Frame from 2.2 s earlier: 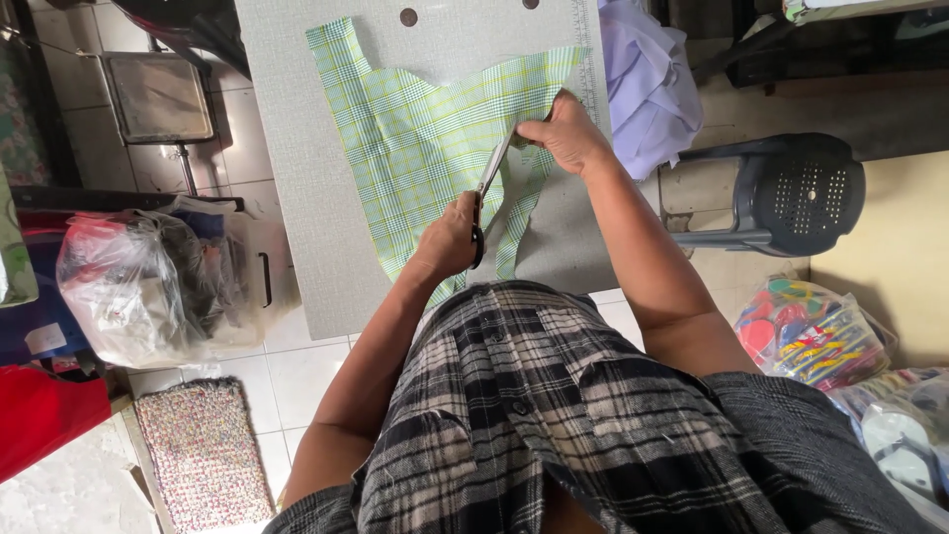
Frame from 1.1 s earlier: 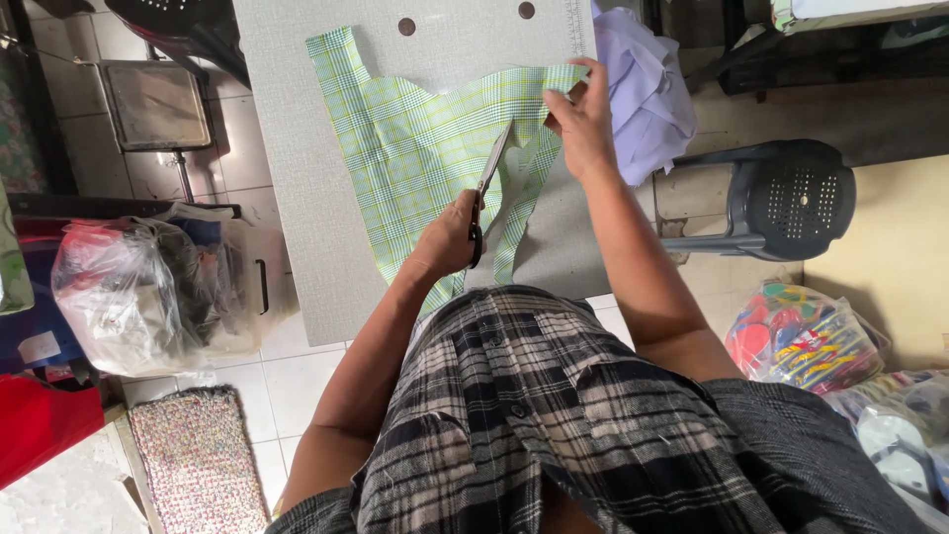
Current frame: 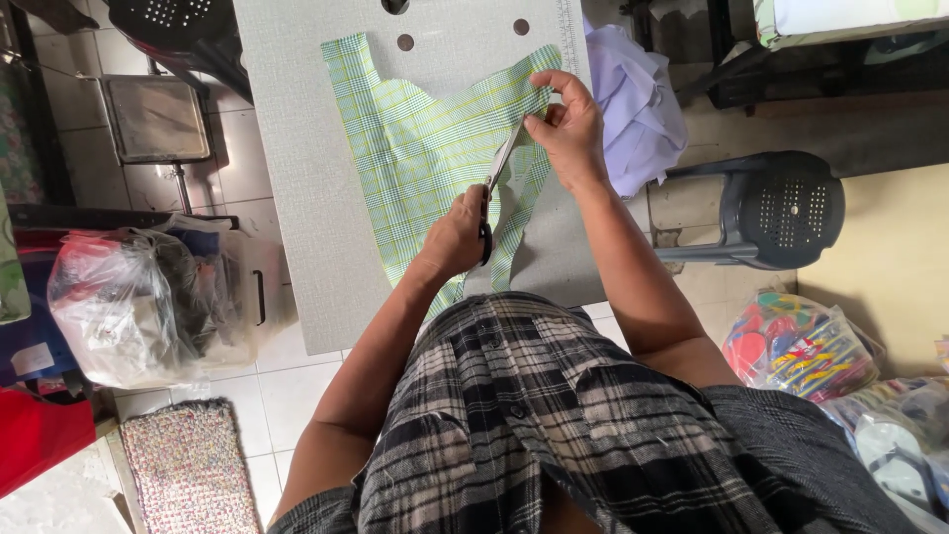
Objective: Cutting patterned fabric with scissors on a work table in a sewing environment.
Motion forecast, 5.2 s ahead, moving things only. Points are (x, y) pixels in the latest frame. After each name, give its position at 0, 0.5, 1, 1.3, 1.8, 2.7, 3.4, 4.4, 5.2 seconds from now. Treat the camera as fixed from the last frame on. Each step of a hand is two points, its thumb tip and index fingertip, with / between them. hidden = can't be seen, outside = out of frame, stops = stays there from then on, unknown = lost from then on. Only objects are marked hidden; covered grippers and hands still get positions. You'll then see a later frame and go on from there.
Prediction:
black-handled scissors: (491, 184) (493, 184) (491, 173) (491, 164) (492, 163) (471, 135) (376, 129) (386, 185) (407, 178)
large green plaid fabric piece: (433, 160) (435, 158) (432, 153) (432, 152) (432, 153) (415, 153) (399, 129) (379, 113) (389, 98)
bunch of green plaid strips: (522, 200) (524, 201) (522, 194) (522, 192) (521, 194) (522, 188) (527, 167) (531, 193) outside
left hand: (482, 228)/(485, 203) (489, 234)/(486, 208) (487, 217)/(485, 195) (483, 209)/(486, 182) (490, 216)/(485, 188) (460, 172)/(466, 153) (404, 167)/(380, 149) (407, 222)/(384, 203) (408, 215)/(398, 193)
right hand: (524, 121)/(534, 83) (523, 121)/(534, 81) (521, 124)/(532, 74) (516, 124)/(534, 67) (514, 126)/(536, 71) (531, 121)/(542, 82) (472, 208)/(457, 190) (539, 225)/(495, 218) outside

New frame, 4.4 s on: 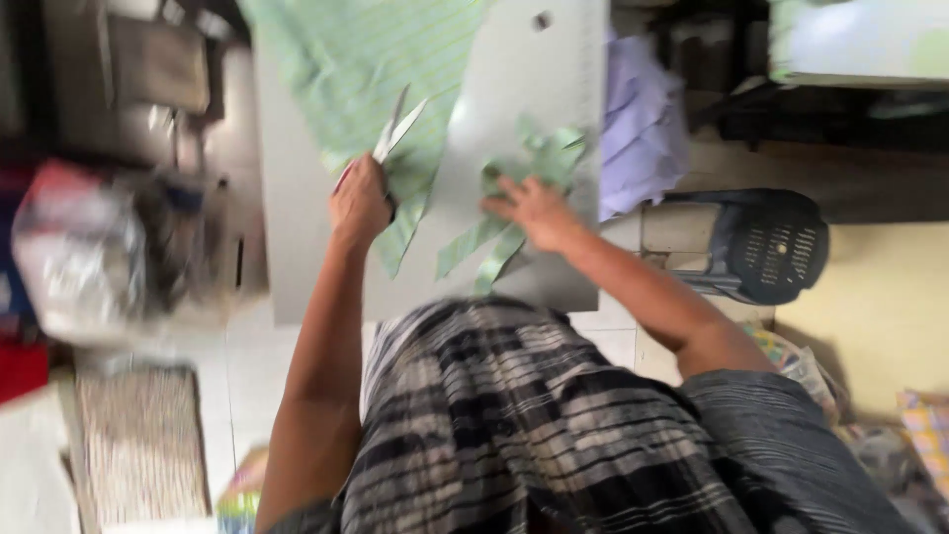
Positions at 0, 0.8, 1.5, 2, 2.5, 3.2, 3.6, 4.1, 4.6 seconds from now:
black-handled scissors: (380, 157) (402, 154) (405, 133) (391, 240) (414, 288) (428, 296) (426, 297) (433, 285) (437, 281)
large green plaid fabric piece: (383, 82) (394, 68) (402, 64) (406, 78) (403, 116) (416, 151) stops
bunch of green plaid strips: (526, 185) outside outside hidden hidden hidden hidden hidden hidden
left hand: (397, 199)/(376, 175) (399, 191)/(391, 168) (427, 172)/(400, 148) (424, 279)/(398, 254) (439, 337)/(424, 307) (449, 338)/(437, 309) (439, 342)/(433, 313) (444, 332)/(440, 303) (449, 329)/(443, 301)
right hand: (530, 220)/(487, 207) outside (495, 198)/(484, 165) (458, 197)/(476, 168) (438, 218)/(457, 194) (440, 239)/(461, 206) (443, 240)/(461, 207) (455, 246)/(475, 213) (463, 230)/(480, 202)

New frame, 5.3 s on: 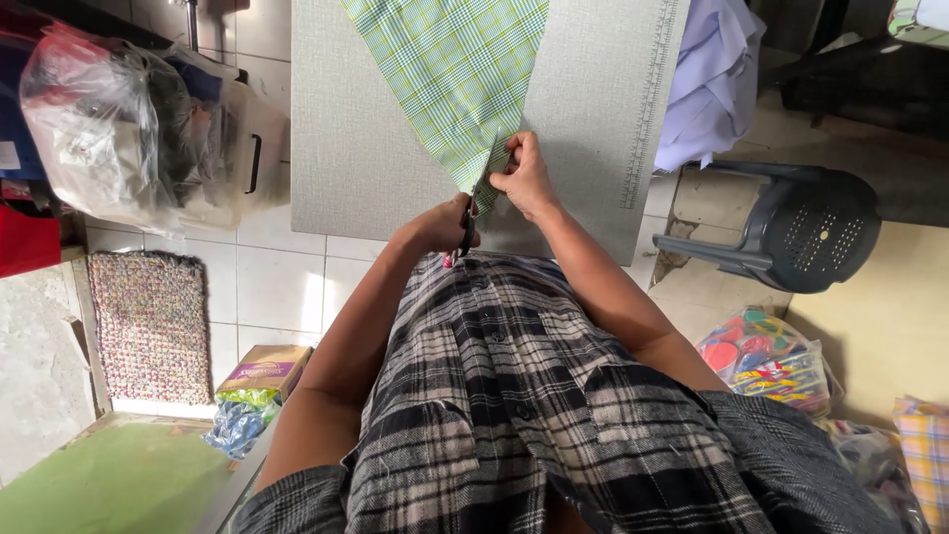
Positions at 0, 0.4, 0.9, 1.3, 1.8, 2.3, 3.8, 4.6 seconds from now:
black-handled scissors: (472, 203) (474, 191) (478, 171) (476, 151) (475, 133) (481, 113) (469, 157) (478, 149)
large green plaid fabric piece: (457, 62) (454, 51) (452, 29) (443, 10) outside outside (463, 36) (466, 35)
left hand: (486, 244)/(472, 217) (483, 233)/(474, 207) (489, 214)/(478, 190) (492, 197)/(473, 170) (484, 190)/(471, 156) (486, 174)/(472, 141) (470, 207)/(461, 172) (479, 196)/(475, 160)
right hand: (492, 179)/(509, 146) (492, 174)/(509, 142) (502, 144)/(522, 111) (504, 102)/(517, 60) (507, 90)/(522, 34) (504, 86)/(528, 30) (505, 97)/(518, 68) (502, 105)/(524, 57)

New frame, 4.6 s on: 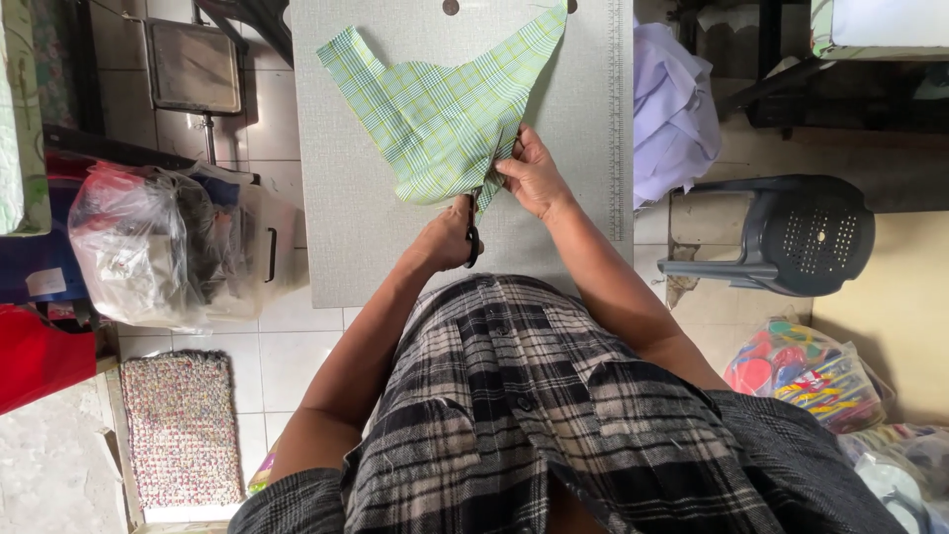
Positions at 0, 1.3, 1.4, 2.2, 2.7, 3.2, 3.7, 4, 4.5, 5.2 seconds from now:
black-handled scissors: (473, 206) (474, 215) (474, 215) (485, 198) (485, 189) (448, 227) (441, 140) (418, 118) (476, 225) (493, 201)
large green plaid fabric piece: (448, 116) (462, 129) (462, 129) (462, 130) (464, 128) (459, 143) (478, 162) (461, 140) (455, 134) (459, 129)
left hand: (480, 247)/(472, 217) (477, 257)/(468, 226) (477, 254)/(468, 225) (489, 243)/(482, 211) (482, 242)/(484, 211) (429, 275)/(438, 243) (423, 175)/(431, 151) (420, 161)/(414, 136) (480, 267)/(481, 245) (506, 242)/(498, 213)
right hand: (488, 166)/(500, 124) (504, 163)/(517, 133) (504, 163)/(517, 134) (504, 167)/(517, 131) (499, 169)/(514, 126) (516, 136)/(526, 129) (511, 203)/(531, 185) (513, 167)/(531, 152) (506, 155)/(514, 141) (513, 159)/(524, 147)

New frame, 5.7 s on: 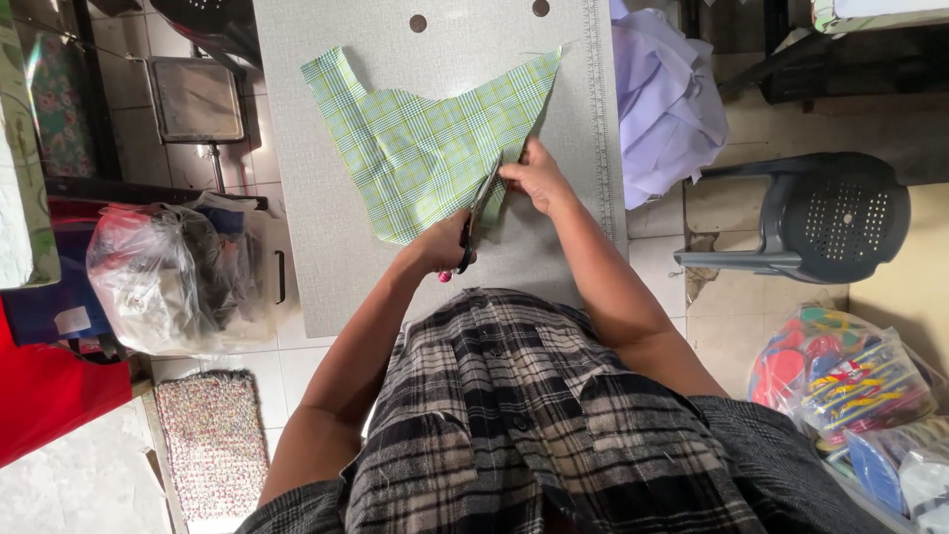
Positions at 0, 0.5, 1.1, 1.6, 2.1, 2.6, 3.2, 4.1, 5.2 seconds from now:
black-handled scissors: (474, 212) (469, 208) (473, 197) (474, 185) (474, 187) (476, 179) (476, 171) (478, 164) (476, 148)
large green plaid fabric piece: (437, 148) (431, 147) (427, 144) (422, 139) (424, 135) (433, 126) (434, 120) (434, 119) (429, 125)
left hand: (476, 263)/(471, 236) (478, 264)/(468, 236) (485, 250)/(470, 225) (481, 238)/(473, 209) (478, 243)/(470, 212) (478, 232)/(473, 203) (480, 227)/(477, 191) (484, 217)/(473, 180) (484, 213)/(472, 170)
right hand: (501, 171)/(514, 147) (500, 152)/(499, 120) (501, 150)/(500, 108) (496, 148)/(496, 99) (500, 120)/(495, 80) (504, 115)/(490, 68) (496, 119)/(487, 64) (498, 102)/(494, 54) (487, 122)/(499, 68)

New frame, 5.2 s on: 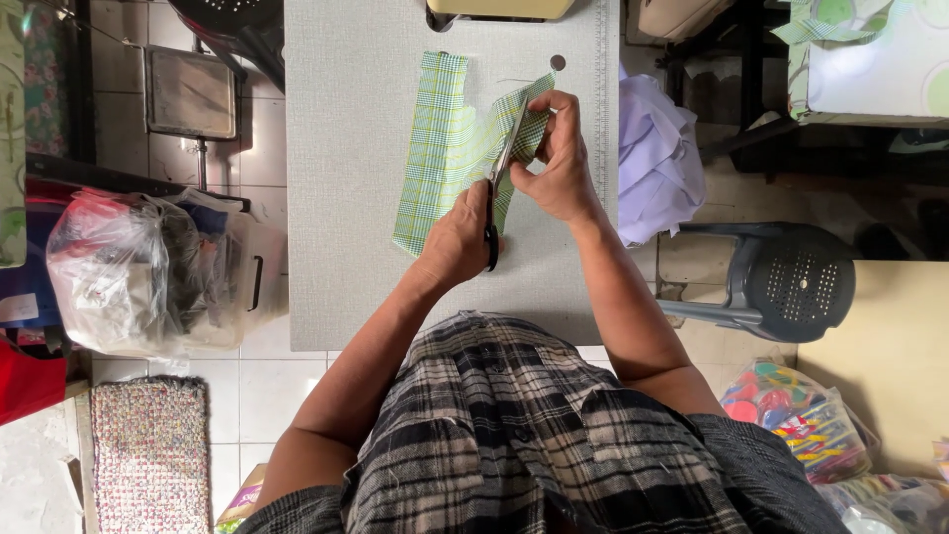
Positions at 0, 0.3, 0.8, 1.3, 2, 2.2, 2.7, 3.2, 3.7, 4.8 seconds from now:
black-handled scissors: (494, 181) (492, 183) (494, 177) (444, 183) (366, 125) (367, 128) (387, 156) (392, 157) (395, 149) (401, 286)
large green plaid fabric piece: (460, 156) (460, 156) (449, 158) (474, 186) (408, 139) (412, 139) (396, 129) (400, 126) (403, 131) (414, 145)
single green plaid strip: hidden hidden (523, 165) (557, 176) (512, 261) (511, 263) (504, 277) outside hidden hidden
left hand: (494, 243)/(487, 202) (489, 239)/(488, 206) (489, 232)/(488, 204) (424, 206)/(436, 183) (389, 166)/(366, 146) (396, 171)/(370, 149) (400, 197)/(373, 166) (396, 199)/(380, 162) (409, 192)/(390, 169) (414, 334)/(404, 299)
right hand: (513, 160)/(534, 113) (522, 161)/(534, 115) (528, 168)/(532, 127) (549, 193)/(561, 149) (556, 315)/(552, 318) (531, 276)/(513, 261) (515, 288)/(508, 276) (905, 28)/outside (442, 198)/(459, 175) (445, 241)/(455, 229)

